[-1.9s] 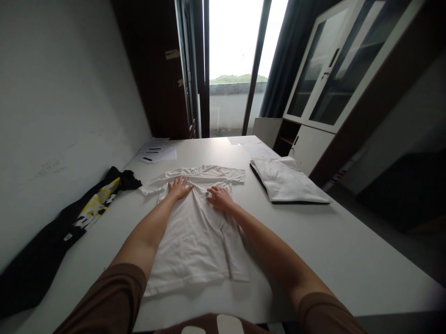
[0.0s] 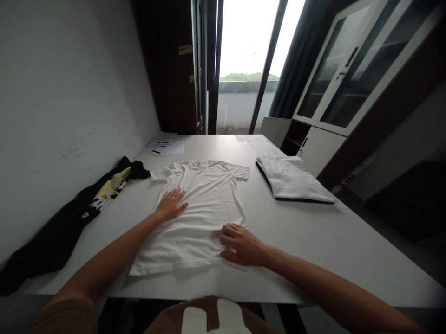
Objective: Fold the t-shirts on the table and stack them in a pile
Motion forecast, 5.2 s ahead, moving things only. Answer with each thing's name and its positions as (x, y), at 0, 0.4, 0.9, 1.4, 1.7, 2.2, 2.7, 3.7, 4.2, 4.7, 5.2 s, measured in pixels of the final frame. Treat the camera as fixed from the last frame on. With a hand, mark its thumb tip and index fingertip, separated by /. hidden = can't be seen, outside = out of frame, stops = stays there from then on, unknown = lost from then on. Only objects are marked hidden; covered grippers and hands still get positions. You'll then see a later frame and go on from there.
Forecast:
left hand: (186, 203)/(186, 192) (184, 218)/(189, 208) (176, 197)/(178, 191) (170, 176)/(170, 172) (172, 174)/(169, 170) (169, 169)/(166, 166) (178, 177)/(177, 171) (206, 244)/(216, 220) (251, 264)/(261, 247) (264, 263)/(269, 258) (262, 264)/(264, 264)
right hand: (221, 257)/(222, 248) (243, 271)/(246, 267) (232, 202)/(234, 205) (238, 173)/(237, 171) (236, 173)/(237, 169) (237, 168)/(239, 164) (233, 174)/(233, 168) (228, 205)/(224, 199) (245, 174)/(249, 171) (245, 172)/(247, 170) (244, 172)/(242, 169)

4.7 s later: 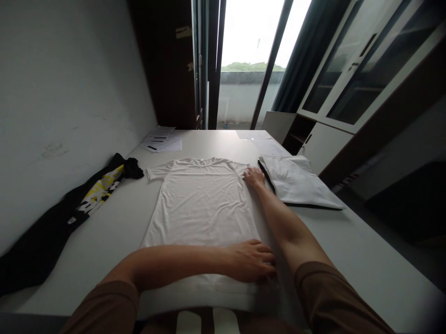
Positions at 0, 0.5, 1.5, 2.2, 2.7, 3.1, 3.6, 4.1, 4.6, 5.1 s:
white t-shirt: (203, 210) (203, 210) (199, 211) (190, 212) (189, 212) (191, 212) (192, 211) (186, 212) (195, 212) (194, 212)
left hand: (266, 281)/(271, 275) (263, 283)/(266, 282) (250, 252)/(251, 249) (213, 273)/(223, 279) (207, 288)/(220, 277) (218, 267)/(223, 259) (223, 283)/(236, 260) stops
right hand: (245, 173)/(248, 170) (244, 173)/(243, 169) (237, 162)/(235, 158) (200, 156)/(204, 150) (192, 164)/(192, 161) (204, 169)/(202, 168) (215, 165)/(214, 165) unknown

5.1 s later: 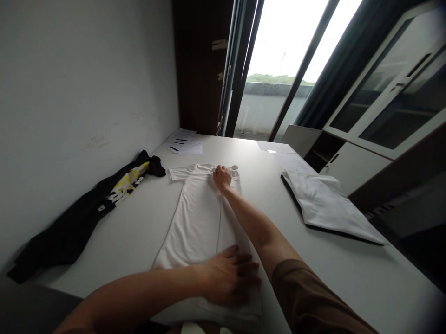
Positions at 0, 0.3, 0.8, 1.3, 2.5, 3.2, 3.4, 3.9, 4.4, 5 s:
white t-shirt: (212, 219) (212, 220) (211, 220) (211, 221) (210, 221) (211, 223) (212, 223) (222, 227) (225, 225) (226, 223)
left hand: (248, 304)/(262, 284) (248, 304)/(262, 283) (248, 304)/(262, 284) (199, 204)/(202, 197) (201, 188)/(203, 179) (180, 220)/(182, 205) (176, 237)/(181, 219) (202, 249)/(211, 226) (231, 266)/(239, 243) (230, 277)/(242, 252)
right hand: (216, 171)/(216, 170) (213, 174)/(211, 174) (212, 180)/(213, 173) (214, 190)/(213, 180) (216, 173)/(213, 175) (205, 180)/(205, 179) (212, 166)/(211, 170) (226, 156)/(225, 160) (236, 172)/(238, 169) (229, 174)/(226, 172)

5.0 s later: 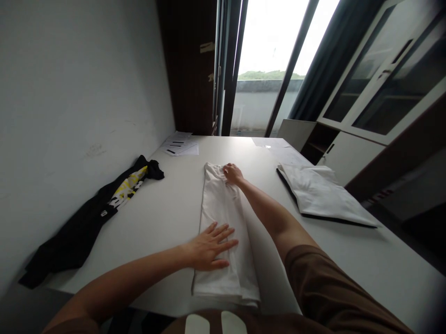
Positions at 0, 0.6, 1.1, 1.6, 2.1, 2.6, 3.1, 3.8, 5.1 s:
left hand: (229, 268)/(239, 243) (226, 253)/(232, 230) (235, 271)/(241, 242) (223, 288)/(234, 252) (219, 299)/(233, 262) (219, 299)/(233, 263) (206, 261)/(219, 240) (189, 288)/(209, 258) (201, 284)/(219, 292)
right hand: (225, 172)/(223, 171) (209, 175)/(209, 169) (207, 171)/(209, 165) (206, 175)/(207, 168) (210, 173)/(210, 167) (228, 178)/(229, 173) (249, 206)/(246, 195) (243, 280)/(224, 263) (235, 291)/(221, 263)

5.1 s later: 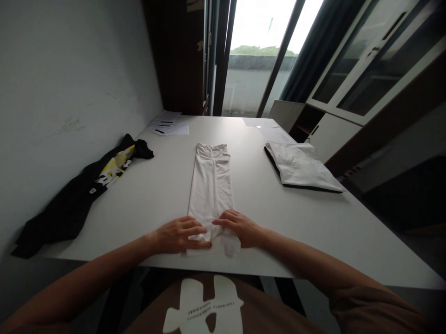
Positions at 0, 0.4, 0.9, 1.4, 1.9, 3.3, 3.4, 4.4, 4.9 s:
white t-shirt: (213, 189) (212, 190) (212, 190) (212, 209) (212, 197) (210, 182) (211, 182) (209, 178) (210, 176)
left hand: (195, 241)/(210, 245) (192, 235)/(203, 235) (194, 247)/(206, 244) (196, 198)/(203, 203) (202, 172)/(202, 171) (199, 157)/(198, 158) (199, 157)/(198, 158) (201, 154)/(200, 153) (202, 152)/(202, 152)
right hand: (224, 244)/(211, 224) (224, 244)/(213, 237) (227, 251)/(213, 242) (225, 202)/(224, 207) (220, 176)/(220, 174) (223, 157)/(224, 158) (224, 157)/(225, 159) (223, 160)/(225, 154) (225, 153)/(225, 152)

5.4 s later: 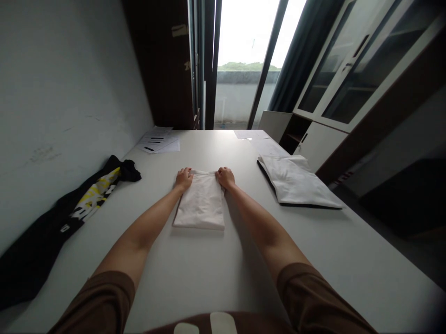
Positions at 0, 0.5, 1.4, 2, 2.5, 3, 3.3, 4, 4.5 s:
left hand: (191, 175)/(192, 170) (200, 182)/(200, 174) (196, 183)/(196, 175) (193, 204)/(194, 189) (196, 210)/(195, 193) (198, 223)/(197, 201) (202, 229)/(207, 208) (213, 251)/(223, 230) (200, 219)/(198, 201)
right hand: (217, 173)/(217, 174) (213, 173)/(212, 168) (208, 183)/(209, 175) (208, 189)/(208, 180) (206, 198)/(209, 186) (204, 221)/(208, 200) (211, 223)/(212, 206) (224, 207)/(222, 196) (211, 216)/(210, 198)

